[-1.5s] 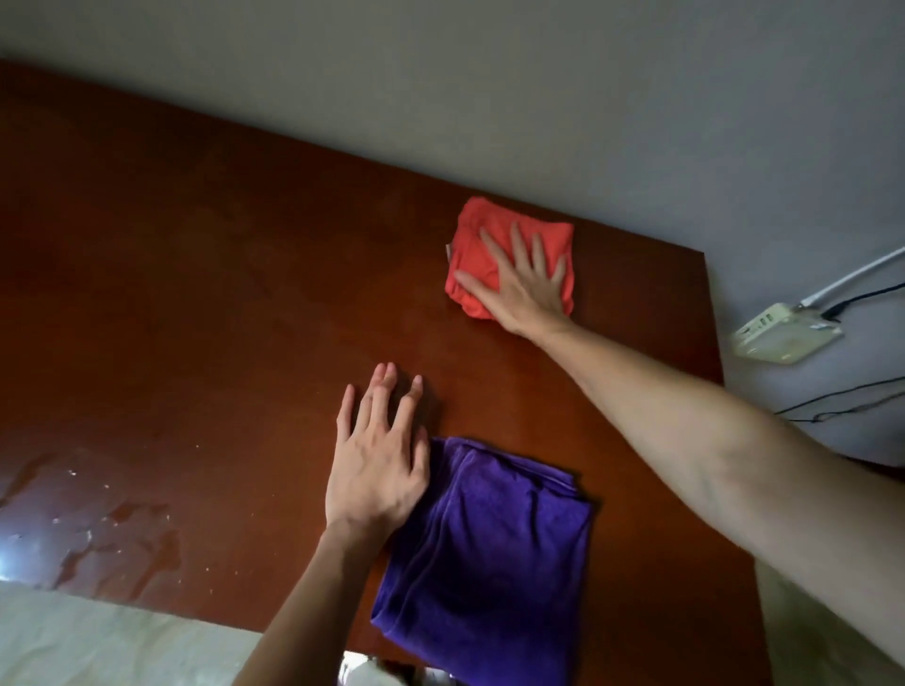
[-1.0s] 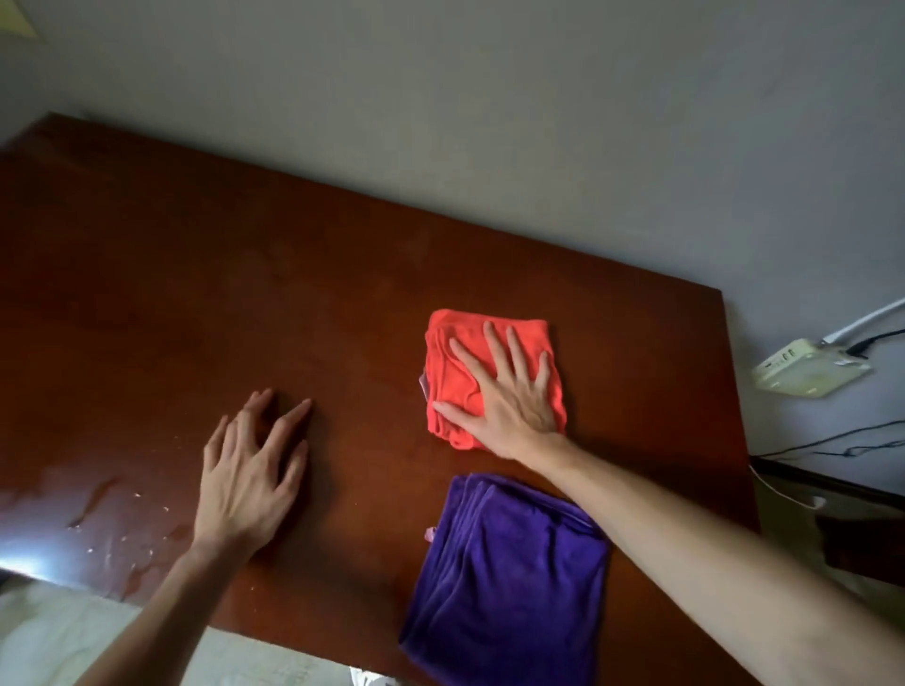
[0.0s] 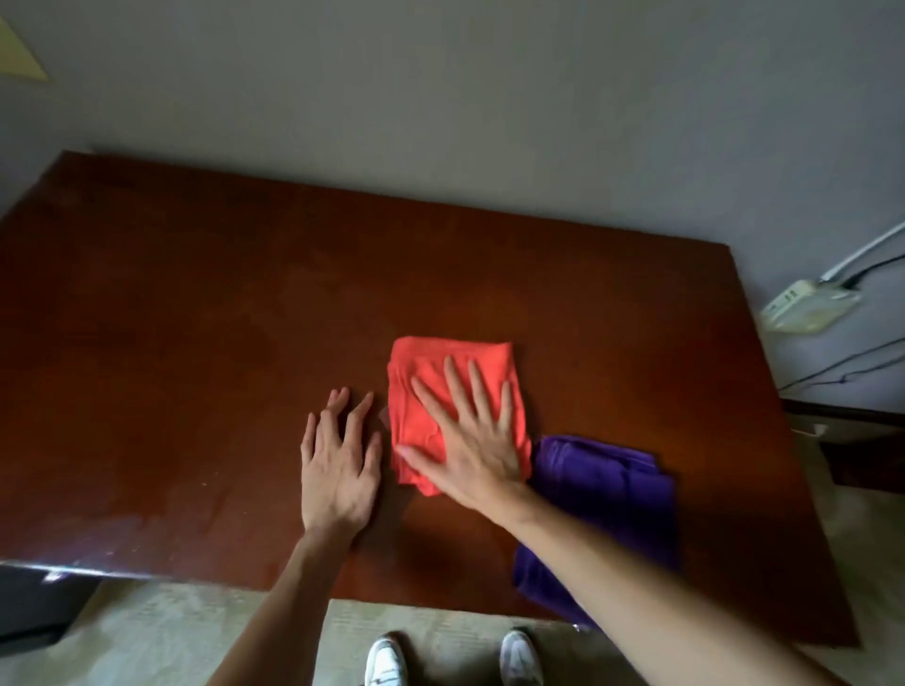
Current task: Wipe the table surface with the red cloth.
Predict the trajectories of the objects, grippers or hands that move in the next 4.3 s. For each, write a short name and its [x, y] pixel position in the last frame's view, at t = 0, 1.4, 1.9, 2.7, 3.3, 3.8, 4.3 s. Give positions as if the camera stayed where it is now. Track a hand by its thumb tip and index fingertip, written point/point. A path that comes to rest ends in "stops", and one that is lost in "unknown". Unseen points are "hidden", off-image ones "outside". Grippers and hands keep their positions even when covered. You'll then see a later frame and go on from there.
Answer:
red cloth: [455, 413] [419, 303] [352, 487] [384, 228] [299, 500] [328, 225] [296, 291]
left hand: [375, 434]/[371, 396] [335, 430]/[347, 403] [234, 413]/[233, 379] [242, 390]/[234, 348] [236, 386]/[229, 346] [233, 386]/[222, 342] [217, 373]/[210, 343]
right hand: [401, 448]/[419, 378] [378, 327]/[392, 281] [310, 544]/[303, 464] [344, 246]/[354, 206] [237, 558]/[248, 468] [287, 237]/[308, 200] [243, 311]/[277, 268]

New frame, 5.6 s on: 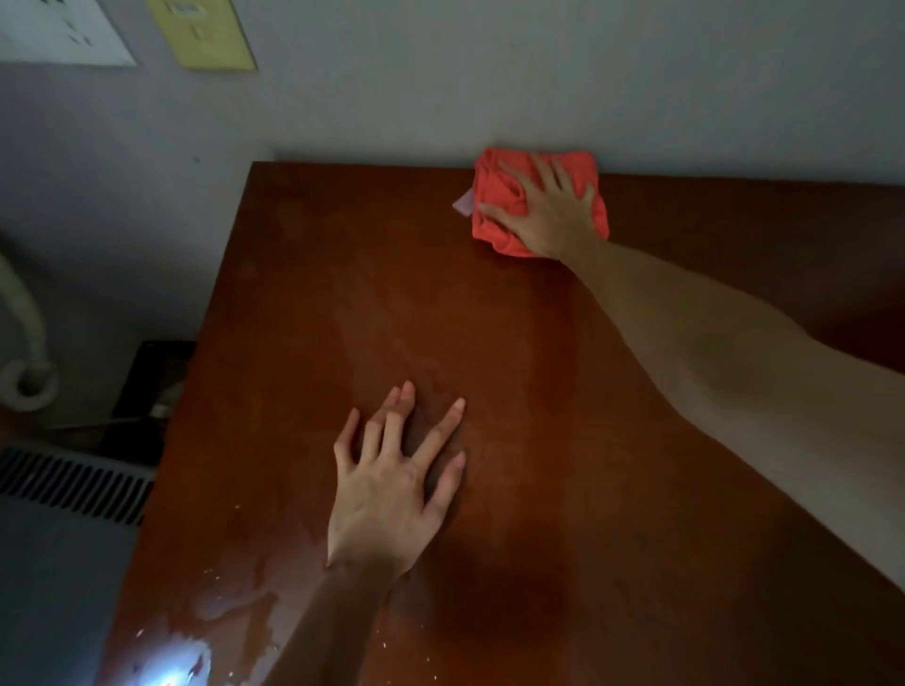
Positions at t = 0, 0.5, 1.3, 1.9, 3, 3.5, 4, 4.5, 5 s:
red cloth: [537, 202] [550, 547] [452, 307] [432, 281] [310, 223] [280, 264] [210, 651] [242, 641] [94, 520]
left hand: [454, 457]/[454, 400] [433, 451]/[433, 407] [273, 500]/[184, 429] [274, 490]/[184, 427] [207, 471]/[137, 448] [187, 467]/[162, 446] [106, 524]/[126, 497] [225, 581]/[221, 487] [21, 620]/[11, 580]
right hand: [481, 213]/[502, 167] [466, 599]/[491, 487] [395, 329]/[409, 268] [367, 308]/[397, 251] [245, 242]/[265, 190] [207, 301]/[235, 237] outside/[155, 601] [254, 580]/[299, 495] [142, 611]/[152, 583]

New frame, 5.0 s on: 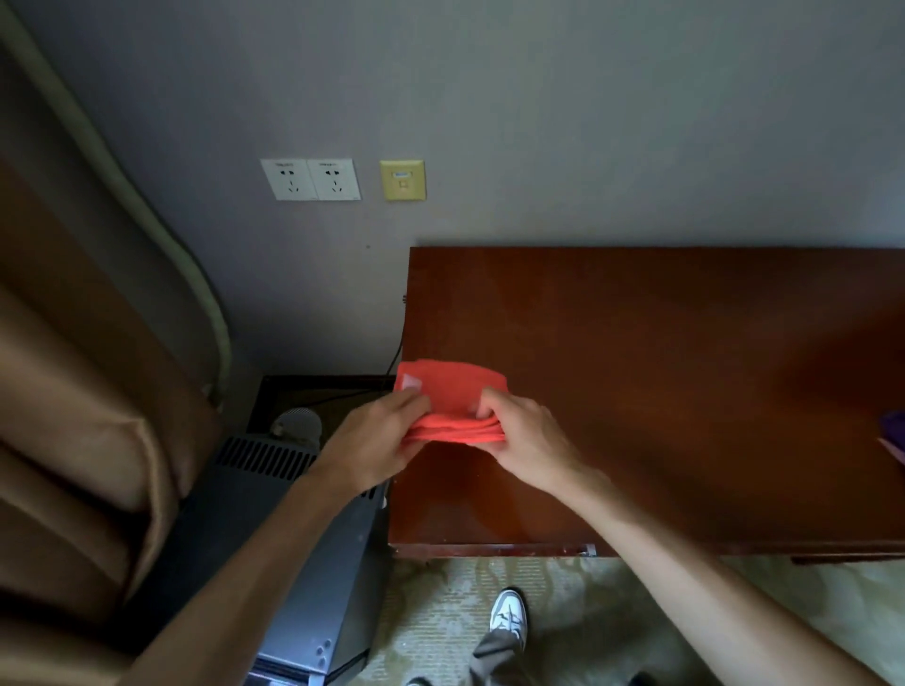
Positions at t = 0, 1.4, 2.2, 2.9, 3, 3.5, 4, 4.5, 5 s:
red cloth: [451, 400] [437, 372] [475, 363] [524, 382] [513, 331] [512, 279] [583, 504] [577, 355] [570, 276]
left hand: [422, 442]/[427, 420] [442, 415]/[395, 376] [459, 421]/[402, 384] [467, 394]/[462, 373] [467, 394]/[462, 372] [466, 392]/[461, 368] [476, 388]/[467, 367] [523, 381]/[518, 362] [524, 381]/[519, 360]
right hand: [467, 440]/[477, 424] [399, 364]/[401, 331] [438, 371]/[445, 328] [492, 374]/[497, 343] [486, 325]/[490, 296] [481, 285]/[489, 254] [544, 530]/[556, 468] [551, 348]/[556, 318] [543, 277]/[550, 250]

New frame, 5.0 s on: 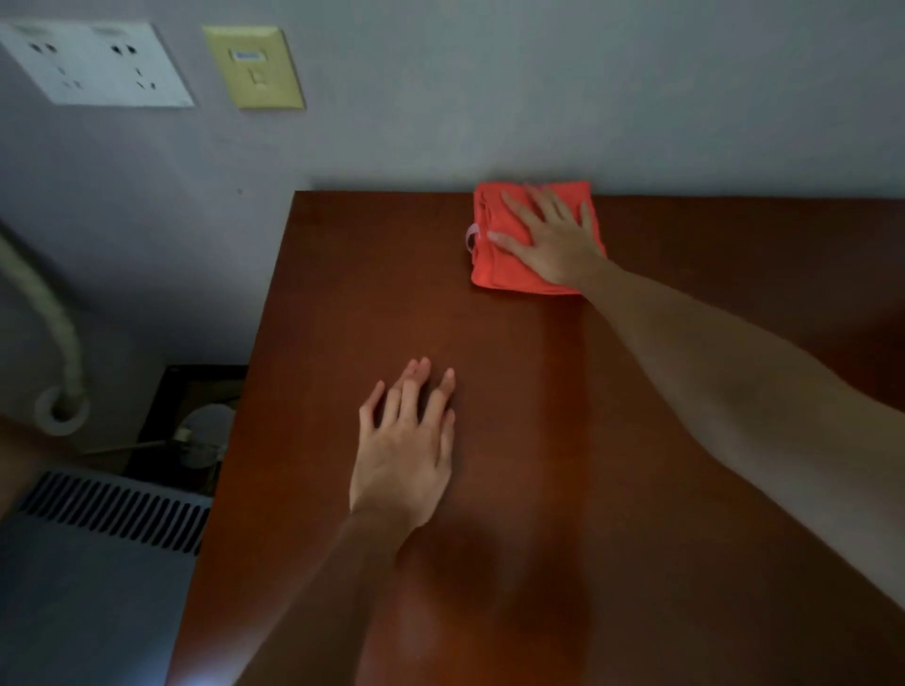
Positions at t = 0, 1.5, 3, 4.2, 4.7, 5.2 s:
red cloth: [536, 238] [620, 256] [727, 302] [799, 234] outside outside
left hand: [445, 414]/[443, 375] [559, 428]/[553, 360] [636, 403]/[593, 357] [758, 387]/[727, 353] [772, 385]/[733, 350] [861, 376]/[832, 347]
right hand: [493, 239]/[507, 196] [581, 254]/[598, 212] [692, 309]/[695, 261] [766, 217]/[783, 188] outside outside

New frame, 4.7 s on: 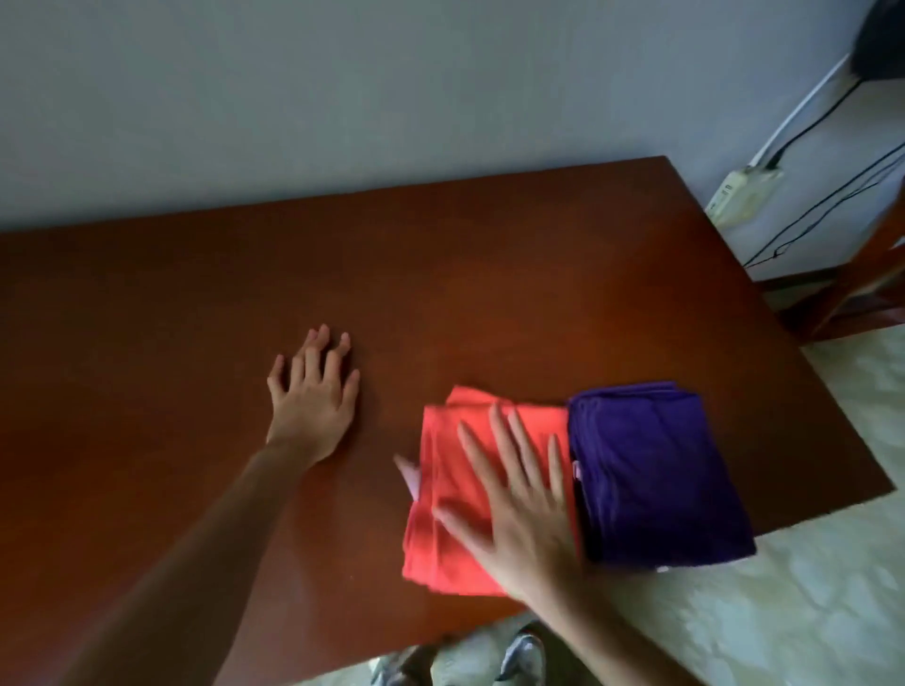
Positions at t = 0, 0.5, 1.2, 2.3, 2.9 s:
red cloth: [493, 494] [495, 465] [514, 210] [613, 192] [697, 292]
left hand: [355, 371]/[343, 341] [422, 349]/[414, 325] [515, 312]/[497, 277] [629, 303]/[585, 263] [617, 310]/[580, 271]
right hand: [440, 505]/[468, 428] [450, 459]/[467, 395] [482, 209]/[491, 171] [586, 185]/[592, 154] [673, 306]/[663, 257]

